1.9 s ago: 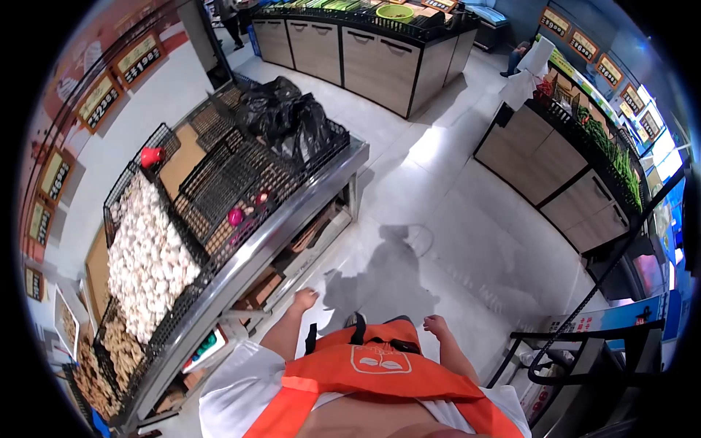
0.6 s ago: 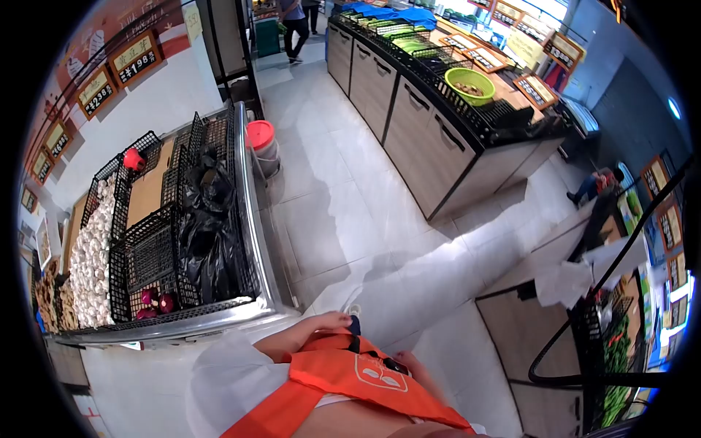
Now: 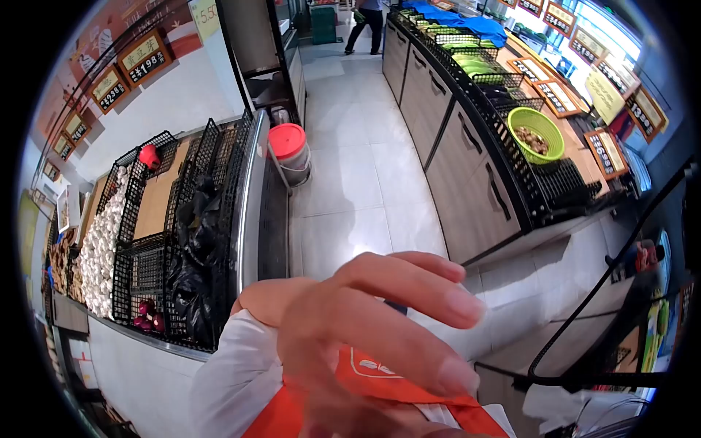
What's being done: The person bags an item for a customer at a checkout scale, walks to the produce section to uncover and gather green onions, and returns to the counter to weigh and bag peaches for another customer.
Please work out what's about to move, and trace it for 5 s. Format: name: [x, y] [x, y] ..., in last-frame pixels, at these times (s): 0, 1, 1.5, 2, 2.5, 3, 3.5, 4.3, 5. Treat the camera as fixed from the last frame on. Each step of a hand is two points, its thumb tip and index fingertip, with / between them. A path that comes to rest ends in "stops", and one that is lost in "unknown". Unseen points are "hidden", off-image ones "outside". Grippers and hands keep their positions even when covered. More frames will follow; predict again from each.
left hand: outside outside outside [366, 18]/[363, 18] [328, 121]/[326, 126] [323, 46]/[321, 49] [316, 53]/[314, 56] [301, 32]/[300, 34] [315, 23]/[313, 25]
right hand: [415, 337]/[413, 338] [429, 211]/[431, 216] [405, 168]/[407, 171] [403, 113]/[404, 117] [400, 101]/[402, 104] [371, 51]/[370, 53] [377, 55]/[379, 57] [362, 37]/[362, 39] [341, 5]/[341, 7]

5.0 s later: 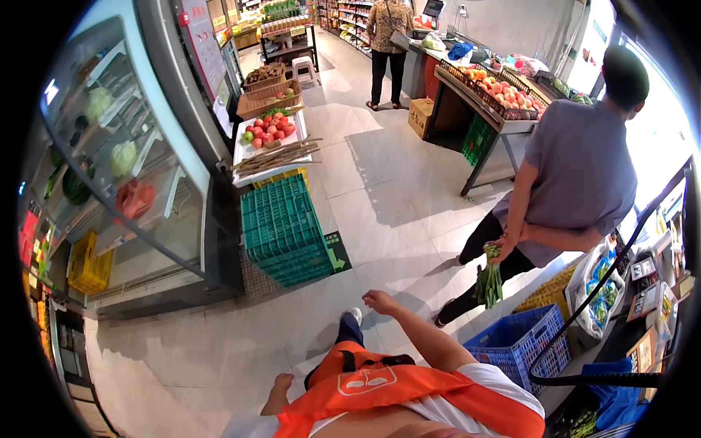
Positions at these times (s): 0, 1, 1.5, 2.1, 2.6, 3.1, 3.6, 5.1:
left hand: [295, 376]/[292, 377] [375, 145]/[373, 150] [338, 80]/[339, 86] [334, 48]/[335, 50] [300, 51]/[300, 53] [325, 27]/[326, 29] [325, 28]/[325, 30] [388, 6]/[387, 6]
right hand: [366, 299]/[366, 298] [430, 170]/[431, 175] [405, 121]/[406, 125] [385, 92]/[388, 93] [342, 66]/[344, 68] [347, 58]/[348, 60] [363, 48]/[363, 50] [392, 42]/[392, 43]

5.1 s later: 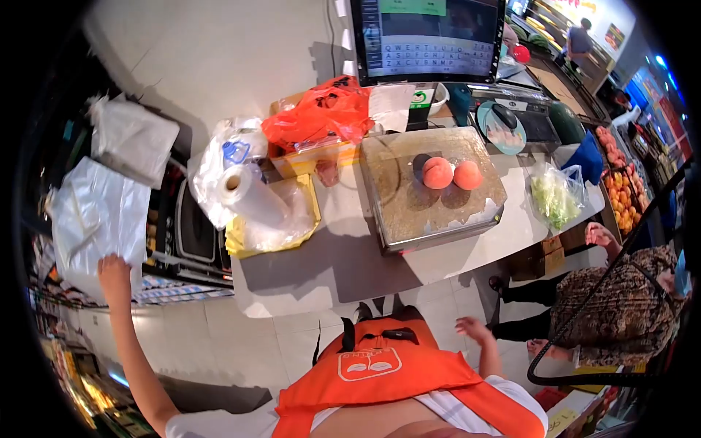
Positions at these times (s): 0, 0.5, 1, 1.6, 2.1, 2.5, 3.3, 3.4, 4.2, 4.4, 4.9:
clear plastic bag: [101, 224] [99, 226] [265, 238] [436, 225] [349, 173] [333, 232] [397, 258] [397, 258] [410, 195] [412, 185] [398, 150]
pink peach: [437, 173] [437, 173] [437, 173] [437, 173] [437, 173] [437, 173] [437, 173] [437, 173] [437, 173] [437, 173] [481, 135]
left hand: [125, 265]/[122, 264] [122, 279]/[122, 277] [233, 260]/[236, 263] [377, 185]/[360, 159] [252, 150]/[232, 150] [260, 268]/[253, 268] [385, 269]/[387, 266] [390, 272]/[393, 267] [386, 240]/[353, 212] [407, 202]/[385, 190] [383, 151]/[381, 134]
right hand: [461, 322]/[457, 323] [528, 169]/[522, 169] [504, 115]/[503, 100] [510, 111]/[513, 103] [434, 232]/[402, 241] [391, 253]/[389, 262] [393, 267]/[396, 272] [389, 267]/[397, 276] [439, 136]/[454, 141] [439, 141]/[438, 126] [476, 157]/[471, 115]

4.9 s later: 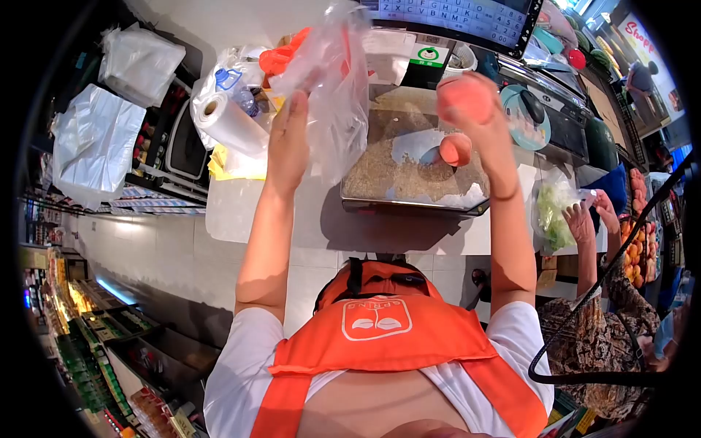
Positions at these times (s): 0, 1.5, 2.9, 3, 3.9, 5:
clear plastic bag: [331, 93] [374, 136] [381, 174] [380, 172] [406, 175] [515, 415]
pink peach: [464, 101] [366, 139] [366, 139] [366, 139] [374, 164] [504, 426]
pink peach: [456, 150] [414, 141] [398, 124] [401, 124] [410, 147] hidden
left hand: [302, 91]/[320, 74] [335, 172]/[339, 145] [357, 265]/[362, 258] [352, 270]/[359, 266] [345, 251]/[362, 237] [535, 420]/[536, 417]
right hand: [440, 123]/[454, 72] [429, 152]/[429, 125] [394, 132]/[403, 118] [409, 117]/[423, 109] [454, 171]/[461, 170] [540, 412]/[531, 411]

